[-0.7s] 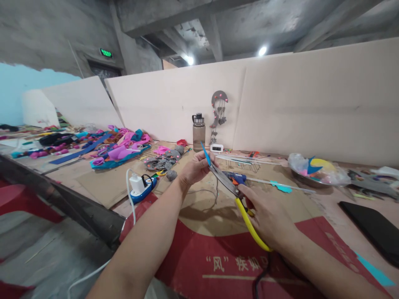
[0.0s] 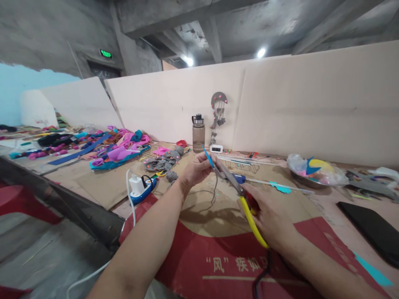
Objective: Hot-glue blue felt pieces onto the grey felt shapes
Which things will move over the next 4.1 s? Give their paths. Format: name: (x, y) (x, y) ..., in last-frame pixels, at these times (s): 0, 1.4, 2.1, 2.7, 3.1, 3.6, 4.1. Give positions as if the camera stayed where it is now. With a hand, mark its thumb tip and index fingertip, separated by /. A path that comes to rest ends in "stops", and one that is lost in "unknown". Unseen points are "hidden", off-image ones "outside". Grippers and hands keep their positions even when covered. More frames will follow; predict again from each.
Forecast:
blue and grey felt shape with string: (210, 159) (245, 182) (214, 150) (214, 155) stops
scissors with yellow and red handles: (244, 198) (282, 186) (264, 187) (253, 193) (252, 194) (251, 195) (255, 194)
left hand: (212, 162)/(213, 162) (240, 189)/(249, 184) (216, 150)/(216, 151) stops
right hand: (243, 201)/(237, 187) (266, 178)/(261, 176) (248, 189)/(248, 179) (250, 196)/(246, 185) (251, 197)/(246, 184) (253, 198)/(245, 186) (251, 194)/(245, 185)

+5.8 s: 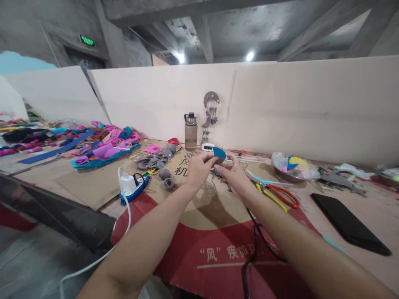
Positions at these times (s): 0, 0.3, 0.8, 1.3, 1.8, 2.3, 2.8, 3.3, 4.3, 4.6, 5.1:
blue and grey felt shape with string: (219, 155) (221, 160) (223, 162) (224, 162) (215, 155) (219, 157) (225, 160) (226, 161) (226, 163) (210, 155) (209, 150)
left hand: (217, 158)/(219, 159) (224, 161)/(223, 163) (224, 163)/(221, 165) (223, 164)/(222, 164) (216, 158)/(214, 157) (222, 162)/(219, 162) (229, 164)/(226, 165) (231, 167)/(227, 166) (225, 167)/(226, 167) (213, 157)/(208, 159) (210, 153)/(208, 153)
right hand: (216, 163)/(223, 155) (225, 161)/(223, 163) (228, 162)/(228, 165) (232, 160)/(231, 164) (221, 167)/(223, 171) (223, 168)/(221, 167) (224, 166)/(222, 168) (225, 167)/(223, 169) (228, 168)/(228, 171) (230, 163)/(230, 169) (213, 179)/(216, 181)

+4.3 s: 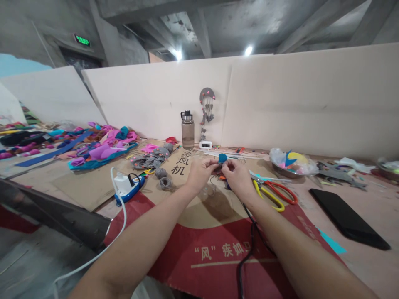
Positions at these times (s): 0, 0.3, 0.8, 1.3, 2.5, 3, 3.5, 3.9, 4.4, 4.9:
blue and grey felt shape with string: (222, 160) (205, 153) (204, 148) (205, 147) (213, 151) (213, 155) (217, 159) (209, 155) (197, 146) (192, 142)
blue hot glue gun: (224, 179) (224, 179) (224, 179) (224, 179) (224, 179) (224, 179) (224, 179) (224, 179) (224, 179) (220, 169)
left hand: (220, 165)/(222, 165) (208, 155)/(204, 157) (204, 150)/(203, 151) (205, 150)/(205, 150) (209, 156)/(210, 152) (214, 156)/(210, 158) (219, 160)/(216, 163) (210, 156)/(207, 158) (196, 146)/(194, 148) (193, 142)/(191, 145)
right hand: (223, 165)/(224, 169) (225, 160)/(226, 166) (208, 177)/(212, 179) (211, 167)/(213, 172) (208, 168)/(211, 166) (220, 161)/(221, 168) (221, 161)/(222, 165) (216, 164)/(219, 162) (215, 174)/(223, 182) (226, 177)/(230, 180)

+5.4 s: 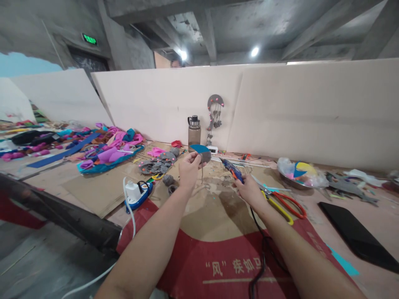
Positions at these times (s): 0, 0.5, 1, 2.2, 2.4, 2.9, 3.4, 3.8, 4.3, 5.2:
blue and grey felt shape with string: (202, 154) (197, 154) (205, 157) (208, 157) (207, 157) (207, 157) (206, 157) (210, 156) (204, 155) (207, 157)
blue hot glue gun: (234, 170) (237, 152) (244, 158) (230, 167) (231, 167) (233, 165) (236, 170) (227, 182) (237, 192) (237, 192)
left hand: (203, 153)/(200, 155) (200, 153)/(197, 156) (206, 157)/(205, 160) (208, 160)/(209, 160) (208, 160)/(208, 160) (208, 158)/(207, 159) (207, 157)/(205, 159) (210, 159)/(210, 158) (205, 157)/(204, 156) (208, 159)/(207, 158)
right hand: (235, 180)/(236, 179) (237, 167)/(243, 158) (235, 170)/(242, 167) (228, 178)/(226, 171) (229, 177)/(228, 172) (231, 176)/(233, 167) (231, 179)/(233, 178) (232, 182)/(235, 183) (225, 183)/(224, 188) (215, 188)/(225, 197)

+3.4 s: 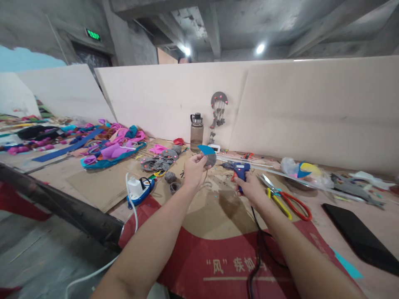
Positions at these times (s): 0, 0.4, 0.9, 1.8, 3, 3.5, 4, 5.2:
blue and grey felt shape with string: (208, 155) (213, 154) (207, 153) (210, 155) (228, 163) (230, 166) stops
blue hot glue gun: (239, 169) (230, 181) (244, 196) stops
left hand: (209, 155)/(207, 157) (212, 157)/(212, 156) (207, 155)/(207, 154) (211, 157)/(209, 156) (227, 166)/(229, 164) (230, 169)/(231, 168) (233, 169)/(228, 171) (229, 170)/(227, 169)
right hand: (233, 178)/(235, 177) (234, 181)/(238, 182) (227, 182)/(226, 186) (217, 186)/(227, 195) (234, 171)/(236, 174) (240, 169)/(241, 171) (239, 169)/(239, 169) (237, 173)/(241, 163)

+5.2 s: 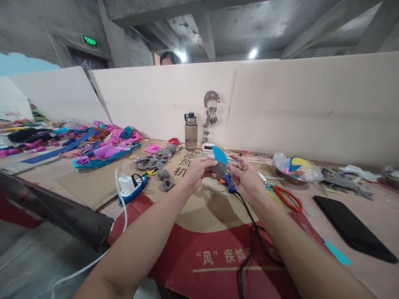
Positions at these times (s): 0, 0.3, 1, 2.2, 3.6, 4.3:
blue and grey felt shape with string: (220, 162) (221, 162) (225, 164) (226, 163) (200, 146) (198, 145)
left hand: (219, 163)/(219, 163) (222, 163)/(220, 164) (231, 168)/(225, 165) (224, 162)/(219, 163) (196, 146)/(194, 148) (194, 146)/(192, 147)
right hand: (227, 165)/(232, 157) (225, 166)/(229, 158) (226, 164)/(235, 160) (225, 166)/(232, 161) (220, 171)/(226, 174) (244, 162)/(245, 165)

